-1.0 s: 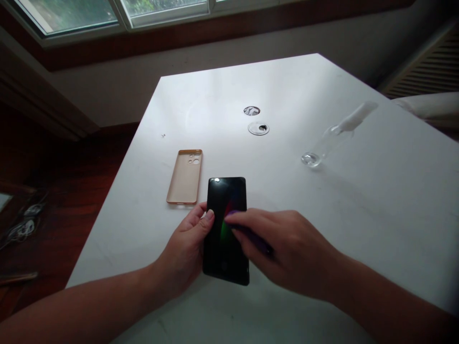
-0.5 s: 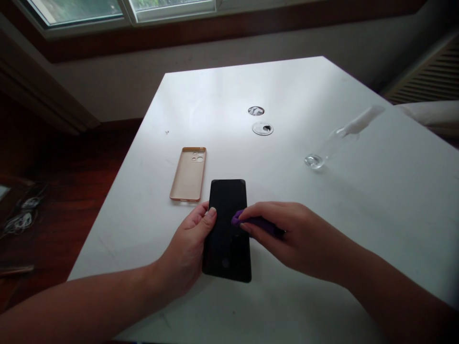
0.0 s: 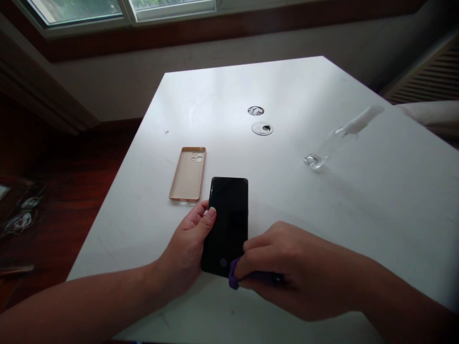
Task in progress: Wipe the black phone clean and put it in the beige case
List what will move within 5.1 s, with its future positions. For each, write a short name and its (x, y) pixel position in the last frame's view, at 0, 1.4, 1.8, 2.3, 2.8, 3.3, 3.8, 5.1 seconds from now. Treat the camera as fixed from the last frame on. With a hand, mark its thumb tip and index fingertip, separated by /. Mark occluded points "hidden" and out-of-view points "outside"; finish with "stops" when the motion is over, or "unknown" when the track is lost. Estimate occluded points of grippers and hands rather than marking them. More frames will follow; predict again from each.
purple cleaning cloth: (247, 275) (252, 269) (250, 280) (230, 267) (219, 261) (250, 210) (235, 233) (257, 212)
left hand: (220, 207)/(223, 201) (225, 213)/(229, 207) (221, 209)/(227, 206) (220, 206)/(222, 198) (222, 208)/(223, 201) (226, 213)/(230, 205) (210, 203)/(237, 204) (216, 206)/(240, 205)
right hand: (257, 280)/(239, 289) (261, 273)/(244, 279) (260, 288)/(243, 295) (236, 272)/(223, 272) (223, 268)/(219, 272) (244, 212)/(237, 207) (231, 238)/(222, 232) (251, 216)/(245, 212)

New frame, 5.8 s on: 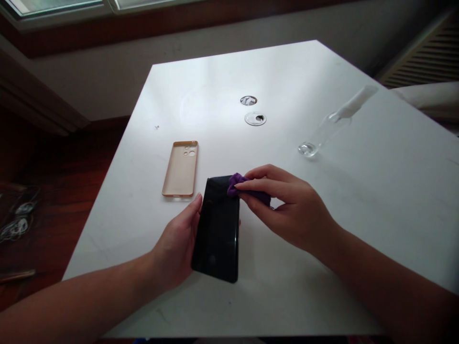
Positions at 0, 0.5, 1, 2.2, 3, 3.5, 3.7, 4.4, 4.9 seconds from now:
black smartphone with beige back: (217, 227) (182, 233) (199, 249) (206, 207) (258, 143) (285, 138) (261, 160) (230, 180) (225, 179)
beige phone case: (181, 168) (181, 168) (181, 168) (181, 168) (181, 168) (201, 174) (209, 179) (226, 184) (224, 179)
purple cleaning cloth: (247, 189) (250, 182) (217, 246) (254, 256) (284, 190) (294, 193) (294, 210) (272, 221) (273, 227)
left hand: (205, 197)/(229, 203) (216, 222)/(212, 234) (225, 216)/(229, 257) (197, 189)/(209, 194) (179, 170)/(185, 167) (189, 185)/(191, 170) (201, 181)/(190, 167) (221, 179)/(224, 169) (207, 173)/(211, 157)
right hand: (246, 195)/(235, 188) (255, 203)/(245, 174) (228, 261)/(210, 254) (224, 235)/(219, 236) (268, 162)/(266, 170) (281, 163)/(273, 173) (273, 181)/(267, 188) (243, 201)/(237, 200) (239, 217)/(232, 208)

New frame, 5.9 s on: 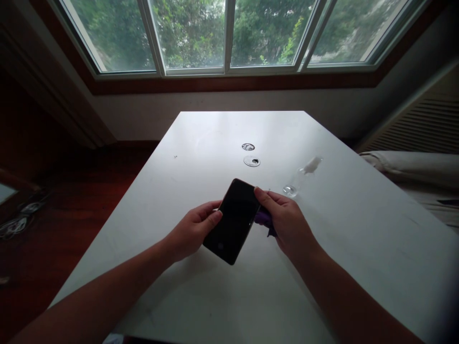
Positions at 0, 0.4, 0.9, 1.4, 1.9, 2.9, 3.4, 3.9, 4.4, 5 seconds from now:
black smartphone with beige back: (232, 221) (242, 206) (225, 190) (224, 197) (224, 201) stops
beige phone case: (232, 221) (242, 206) (225, 191) (224, 198) (224, 202) hidden hidden hidden hidden (222, 203)
purple cleaning cloth: (265, 220) (268, 213) (245, 231) (247, 234) (248, 234) (230, 219) (237, 220) (231, 236) (242, 213) (226, 226)
left hand: (224, 213)/(228, 205) (230, 225)/(236, 217) (222, 209)/(225, 204) (225, 212)/(225, 205) (229, 224)/(223, 199) (225, 225)/(225, 208) (226, 225)/(227, 212) (220, 223)/(223, 221) (208, 211)/(215, 206) (226, 261)/(231, 211)
right hand: (255, 188)/(248, 198) (263, 183)/(254, 195) (228, 218)/(229, 223) (228, 216)/(229, 223) (228, 218)/(231, 227) (234, 211)/(233, 197) (239, 211)/(244, 211) (238, 229)/(241, 226) (266, 191)/(270, 193) (234, 250)/(221, 240)

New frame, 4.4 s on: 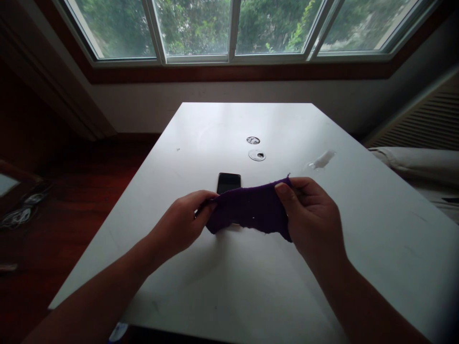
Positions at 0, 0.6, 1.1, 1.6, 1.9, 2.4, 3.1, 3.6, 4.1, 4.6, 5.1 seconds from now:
purple cleaning cloth: (250, 208) (234, 221) (229, 266) (246, 191) (231, 230) (228, 229) (229, 231) (227, 229) (228, 236) (229, 236) (232, 238)
left hand: (214, 205)/(221, 200) (234, 257)/(239, 206) (216, 287)/(220, 286) (213, 213)/(217, 212) (213, 255)/(221, 261) (212, 221)/(215, 221) (213, 217)/(212, 218) (213, 234)/(210, 230) (215, 231)/(212, 227) (218, 252)/(214, 248) (226, 246)/(230, 236)
right hand: (277, 186)/(280, 188) (243, 247)/(230, 236) (258, 290)/(245, 287) unknown

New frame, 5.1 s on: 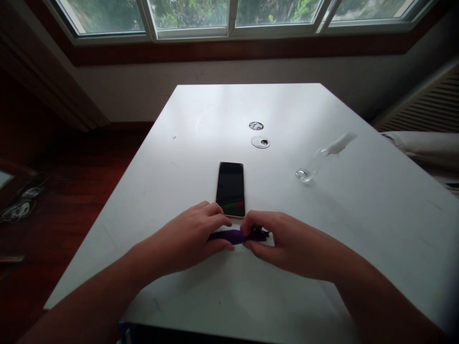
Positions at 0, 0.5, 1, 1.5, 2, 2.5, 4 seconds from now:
purple cleaning cloth: (237, 235) (232, 215) (233, 210) (234, 218) (266, 189) (266, 189) (273, 184)
left hand: (231, 244)/(234, 232) (231, 229)/(233, 226) (233, 229)/(232, 213) (235, 228)/(238, 209) (229, 213)/(229, 210) (226, 219)/(233, 202) (234, 258)/(239, 223)
right hand: (248, 242)/(245, 238) (249, 216)/(248, 199) (242, 223)/(235, 197) (242, 226)/(232, 210) (272, 185)/(275, 187) (263, 190)/(265, 181) (235, 260)/(231, 222)

